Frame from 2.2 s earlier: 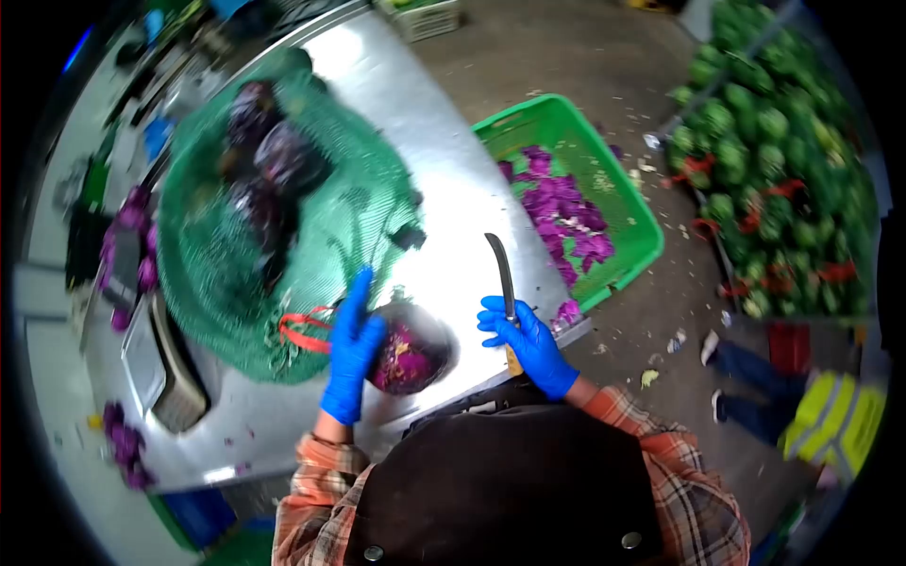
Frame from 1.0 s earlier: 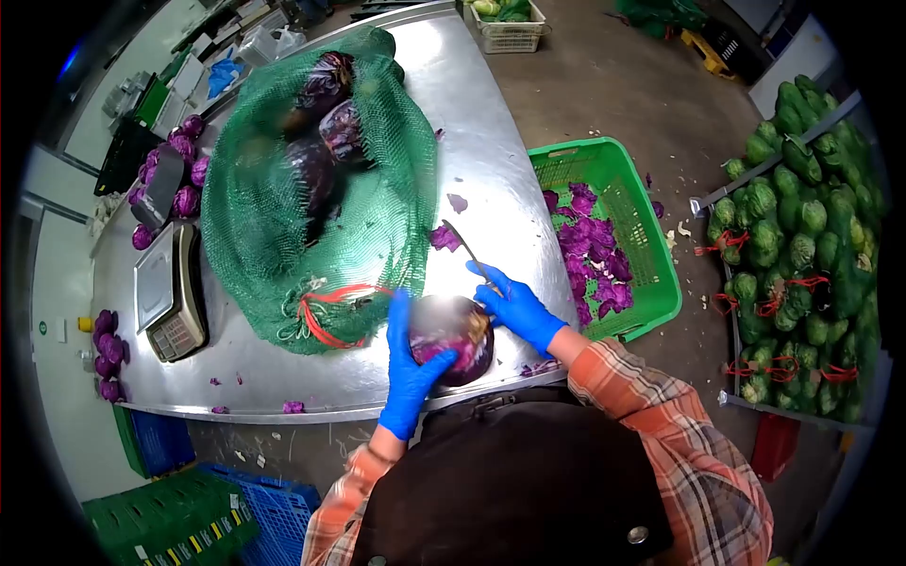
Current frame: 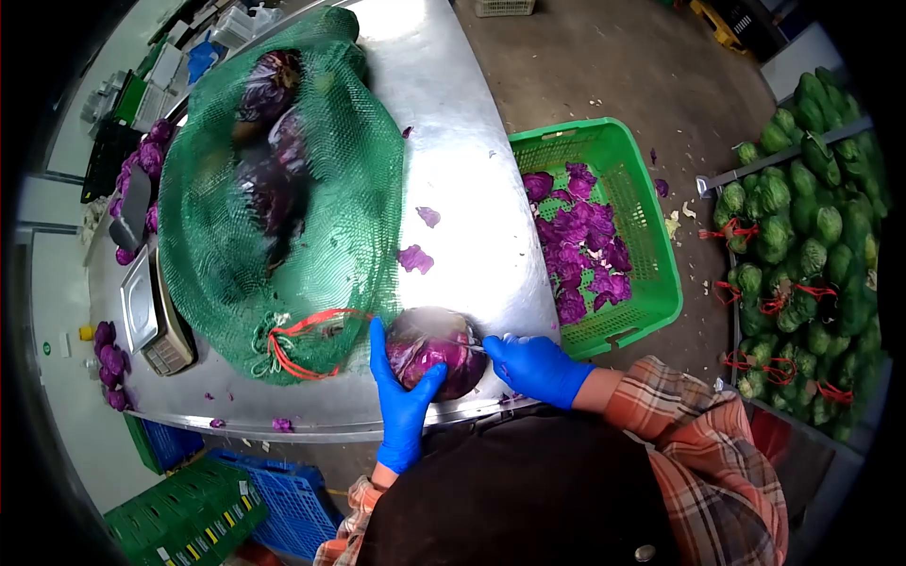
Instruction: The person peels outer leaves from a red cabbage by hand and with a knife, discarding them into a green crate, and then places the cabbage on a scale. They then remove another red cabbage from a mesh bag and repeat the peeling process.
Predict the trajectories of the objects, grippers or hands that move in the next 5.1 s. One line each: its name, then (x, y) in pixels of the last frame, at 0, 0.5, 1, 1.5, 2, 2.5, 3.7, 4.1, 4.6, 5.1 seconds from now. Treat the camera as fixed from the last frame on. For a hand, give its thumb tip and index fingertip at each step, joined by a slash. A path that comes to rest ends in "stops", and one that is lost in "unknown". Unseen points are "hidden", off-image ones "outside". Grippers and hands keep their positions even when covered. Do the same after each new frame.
red cabbage: (435, 352) (429, 343) (434, 357) (420, 396) (447, 338) (460, 321) (467, 309) (469, 329) (477, 352) (479, 370)
curved knife: (481, 348) (473, 347) (466, 346) (458, 345) (513, 294) (475, 274) hidden (507, 252) (503, 313) (508, 277)
left hand: (441, 368)/(380, 325) (420, 342)/(370, 317) (422, 355)/(380, 325) (402, 432)/(373, 372) (442, 346)/(397, 304) (454, 300)/(427, 275) (461, 305)/(447, 276) (460, 328)/(423, 286) (482, 346)/(462, 310) (474, 385)/(445, 324)
right hand: (498, 360)/(496, 354) (480, 327)/(480, 319) (479, 332)/(476, 322) (470, 370)/(452, 350) (514, 326)/(518, 282) (475, 287)/(485, 281) (475, 255)/(479, 249) (517, 272)/(511, 271) (502, 331)/(503, 303) (502, 285)/(512, 271)

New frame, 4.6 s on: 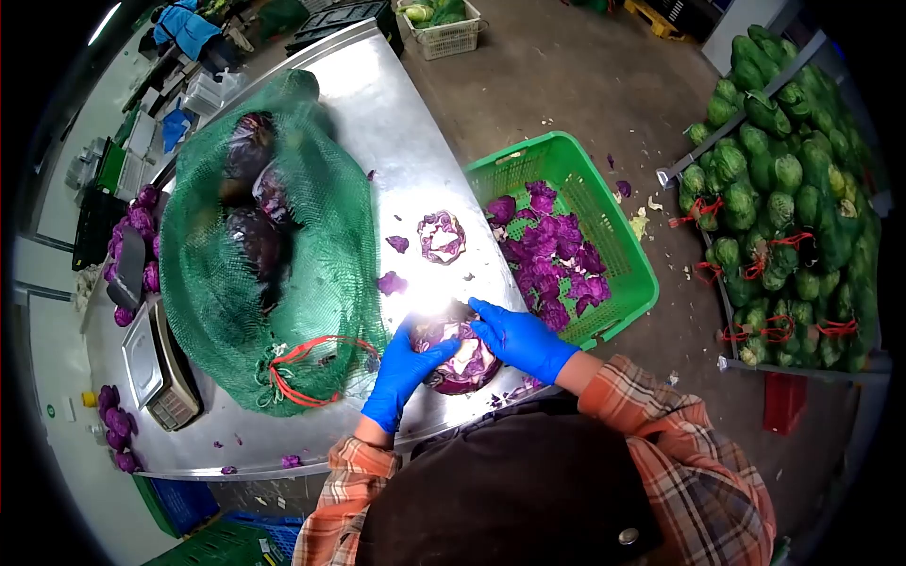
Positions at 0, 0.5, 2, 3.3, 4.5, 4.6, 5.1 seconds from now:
red cabbage: (456, 351) (462, 369) (455, 346) (469, 334) (483, 361) (479, 365) (497, 352)
curved knife: (473, 313) (476, 284) (528, 325) (555, 333) (506, 258) (507, 261) (525, 311)
torn red cabbage leaf: hidden (468, 306) (485, 272) stops
round red cabbage leaf: hidden hidden hidden hidden (495, 292) (494, 292) (399, 310)
left hand: (458, 342)/(436, 316) (459, 384)/(424, 333) (425, 339)/(414, 311) (457, 344)/(426, 306) (478, 386)/(438, 335) (475, 393)/(434, 342) (506, 357)/(470, 311)
right hand: (473, 327)/(473, 305) (471, 292)/(479, 279) (542, 334)/(546, 329) (563, 342)/(562, 336) (500, 287)/(505, 260) (504, 285)/(505, 269) (526, 332)/(527, 304)

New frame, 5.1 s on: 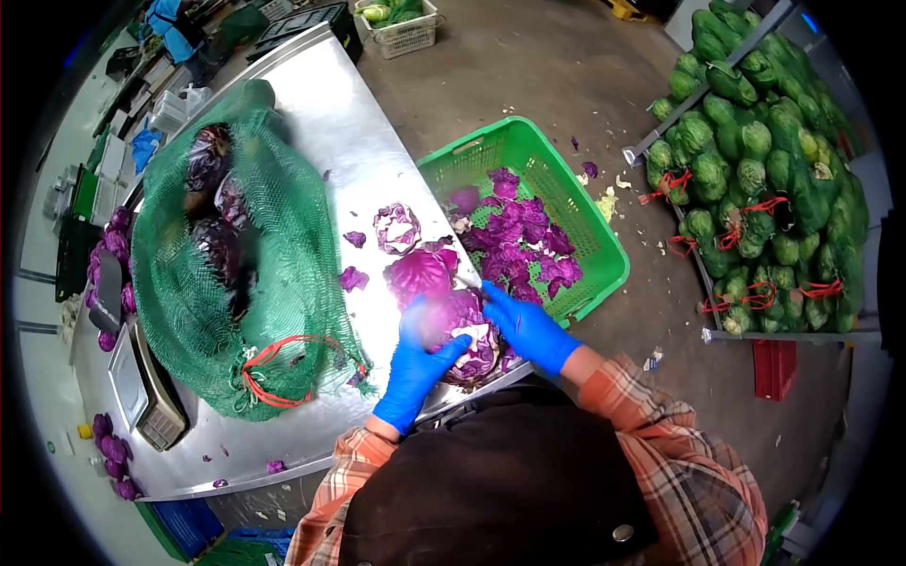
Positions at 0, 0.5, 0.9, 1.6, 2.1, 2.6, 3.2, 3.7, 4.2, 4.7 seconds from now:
red cabbage: (457, 337) (414, 326) (420, 321) (424, 320) (422, 316) (424, 322) (424, 349) (409, 362) (428, 318) (433, 313)
curved knife: (483, 293) (420, 256) (431, 283) (437, 277) (442, 271) (481, 233) (439, 261) (448, 274) (460, 291) (471, 243)
left hand: (466, 341)/(427, 298) (409, 333)/(361, 301) (418, 325)/(371, 302) (428, 323)/(385, 289) (415, 309)/(394, 284) (418, 323)/(387, 288) (428, 375)/(383, 313) (367, 354)/(360, 336) (454, 341)/(399, 279) (444, 315)/(392, 272)
right hand: (485, 313)/(484, 286) (419, 270)/(421, 246) (436, 298)/(437, 276) (419, 301)/(412, 265) (454, 285)/(455, 279) (485, 250)/(491, 267) (437, 288)/(442, 268) (446, 310)/(441, 265) (456, 307)/(455, 252) (469, 250)/(463, 234)

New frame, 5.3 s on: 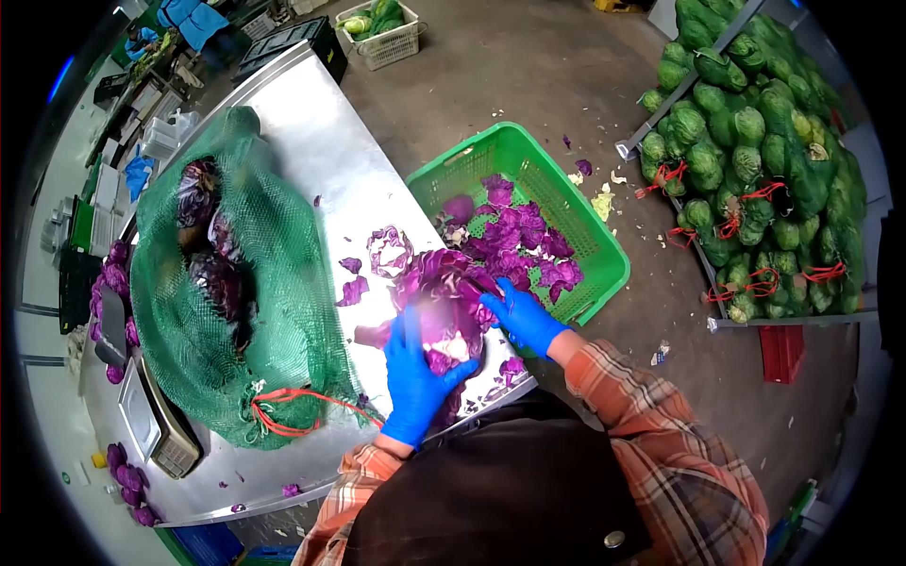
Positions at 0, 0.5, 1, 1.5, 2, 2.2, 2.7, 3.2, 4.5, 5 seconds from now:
red cabbage: (442, 337) (424, 354) (434, 363) (429, 371) (412, 383) (412, 356) (411, 344) (428, 346) (433, 382) (423, 403)
curved knife: (490, 291) (476, 297) (462, 306) (445, 316) (478, 238) (482, 252) (494, 290) (507, 333) (468, 303) (488, 295)
large red cabbage leaf: hidden hidden hidden hidden (458, 308) (442, 272) (442, 272) (442, 272) hidden hidden
left hand: (473, 365)/(410, 308) (429, 358)/(389, 333) (455, 380)/(400, 336) (444, 378)/(390, 344) (388, 382)/(372, 350) (365, 351)/(403, 336) (447, 354)/(386, 328) (453, 376)/(390, 325) (468, 411)/(390, 359) (444, 433)/(374, 375)
right hand: (478, 305)/(486, 282) (463, 321)/(462, 279) (449, 330)/(434, 312) (448, 339)/(435, 325) (469, 263)/(471, 244) (447, 342)/(432, 308) (434, 339)/(427, 295) (490, 340)/(491, 331) (444, 328)/(447, 279) (475, 312)/(481, 314)

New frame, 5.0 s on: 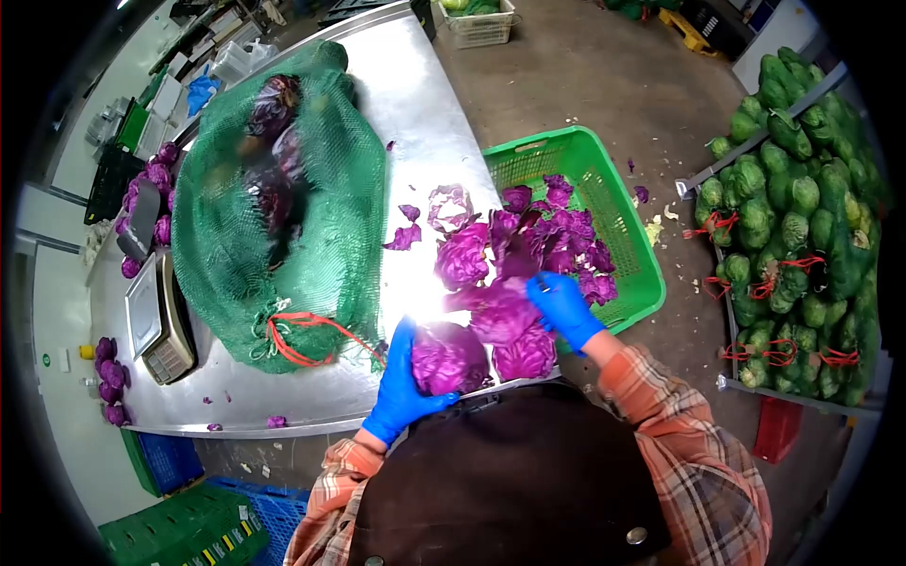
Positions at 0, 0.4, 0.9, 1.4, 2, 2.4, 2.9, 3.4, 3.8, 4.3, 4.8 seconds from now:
red cabbage: (449, 359) (450, 358) (434, 350) (432, 309) (442, 302) (451, 298) (451, 299) (460, 298) (450, 318) (452, 312) (465, 317)
curved knife: (538, 273) (546, 256) (557, 234) (472, 283) hidden hidden hidden (477, 229) (486, 242) hidden hidden
left hand: (460, 396)/(408, 319) (470, 396)/(417, 323) (430, 361)/(394, 317) (446, 337)/(392, 285) (468, 311)/(403, 273) (470, 308)/(406, 265) (471, 320)/(404, 270) (484, 324)/(421, 266) (472, 345)/(410, 283) (483, 342)/(409, 289) (476, 332)/(433, 287)
right hand: (522, 286)/(526, 290) (432, 329)/(448, 321) (545, 255)/(545, 251) (468, 303)/(466, 273) (459, 293)/(460, 267) (456, 279)/(458, 256) (477, 268)/(472, 244) (476, 248)/(478, 242) (474, 257)/(482, 233) (478, 308)/(481, 282) (486, 315)/(482, 260)

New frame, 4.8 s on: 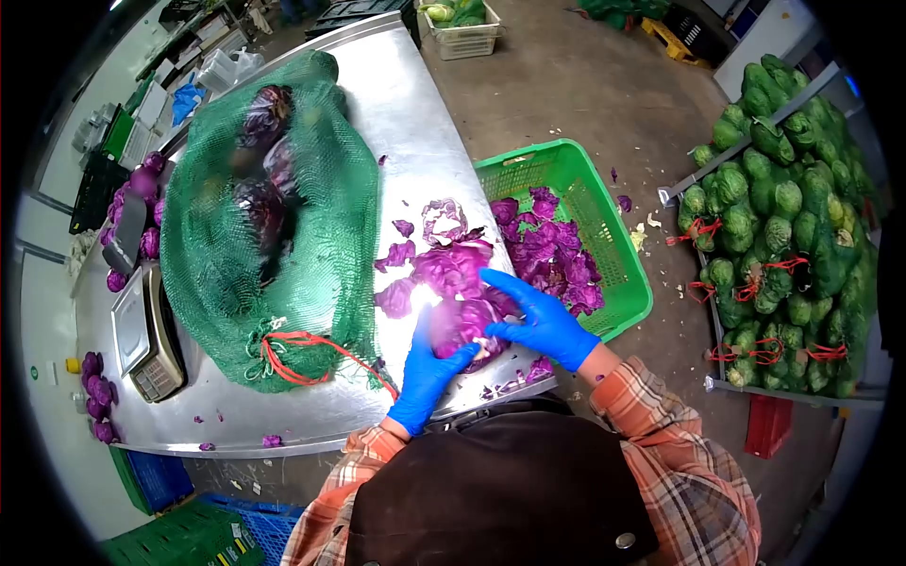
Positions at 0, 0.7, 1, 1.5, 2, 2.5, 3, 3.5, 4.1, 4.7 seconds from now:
red cabbage: (466, 333) (479, 349) (472, 329) (478, 321) (478, 326) (428, 334) (438, 361) (426, 352) (422, 339) (424, 336)
curved knife: hidden (560, 253) (544, 259) (519, 270) (527, 276) (494, 287) (471, 338) (516, 291) (484, 312) (466, 325)
left hand: (477, 347)/(431, 303) (491, 364)/(441, 300) (497, 351)/(428, 287) (496, 344)/(442, 278) (490, 349)/(458, 277) (425, 350)/(389, 302) (462, 387)/(410, 335) (426, 366)/(389, 325) (393, 345)/(415, 328) (384, 333)/(423, 323)
right hand: (488, 331)/(483, 276) (541, 276)/(537, 259) (483, 353)/(476, 307) (505, 292)/(500, 283) (513, 292)/(510, 271) (484, 317)/(480, 301) (452, 346)/(455, 332) (505, 300)/(503, 289) (461, 347)/(459, 285) (479, 336)/(469, 322)

